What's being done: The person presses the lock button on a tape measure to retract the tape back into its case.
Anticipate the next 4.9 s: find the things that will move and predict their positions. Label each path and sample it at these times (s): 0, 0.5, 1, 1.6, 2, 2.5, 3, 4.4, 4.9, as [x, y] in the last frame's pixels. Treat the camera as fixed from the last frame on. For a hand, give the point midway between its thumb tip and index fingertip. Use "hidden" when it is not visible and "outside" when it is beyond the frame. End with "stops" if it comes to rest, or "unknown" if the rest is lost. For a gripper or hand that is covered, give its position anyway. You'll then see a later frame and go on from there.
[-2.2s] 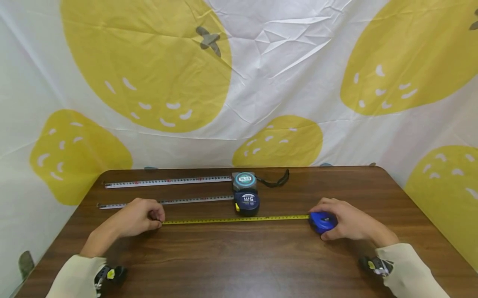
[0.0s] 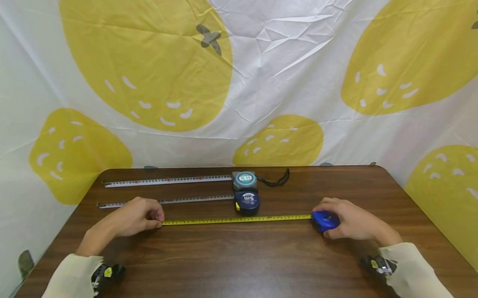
bright blue tape measure with yellow tape: [326, 220] [327, 219] [328, 217] [331, 212] [335, 208] [341, 202] [344, 197] [348, 198] [348, 198]
left hand: [170, 220] [170, 217] [169, 213] [166, 207] [166, 203] [163, 197] [161, 191] [159, 185] [158, 185]
right hand: [315, 220] [316, 218] [317, 217] [318, 212] [322, 207] [325, 201] [327, 196] [329, 197] [331, 202]

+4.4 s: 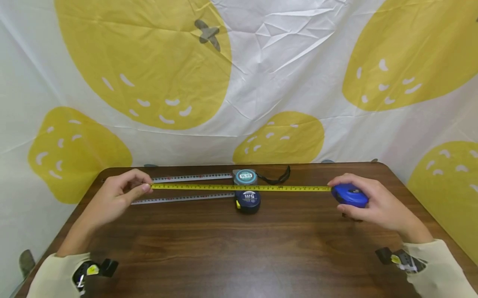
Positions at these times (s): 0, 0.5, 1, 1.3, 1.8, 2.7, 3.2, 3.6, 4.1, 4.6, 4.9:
bright blue tape measure with yellow tape: [350, 195] [349, 196] [348, 196] [347, 196] [349, 194] [348, 195] [346, 195] [345, 196] [343, 197] [340, 195] [338, 195]
left hand: [159, 184] [158, 184] [159, 184] [159, 184] [160, 184] [161, 186] [162, 186] [164, 187] [166, 188] stops

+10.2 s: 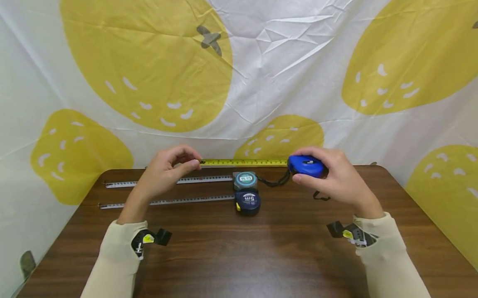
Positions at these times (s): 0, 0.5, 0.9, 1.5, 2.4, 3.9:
bright blue tape measure with yellow tape: [306, 166] [302, 167] [299, 168] [293, 171] [285, 174] [275, 180]
left hand: [204, 162] [209, 164] [214, 166] [219, 167] [225, 171] [235, 176]
right hand: [292, 167] [288, 168] [285, 170] [280, 172] [273, 175] [263, 182]

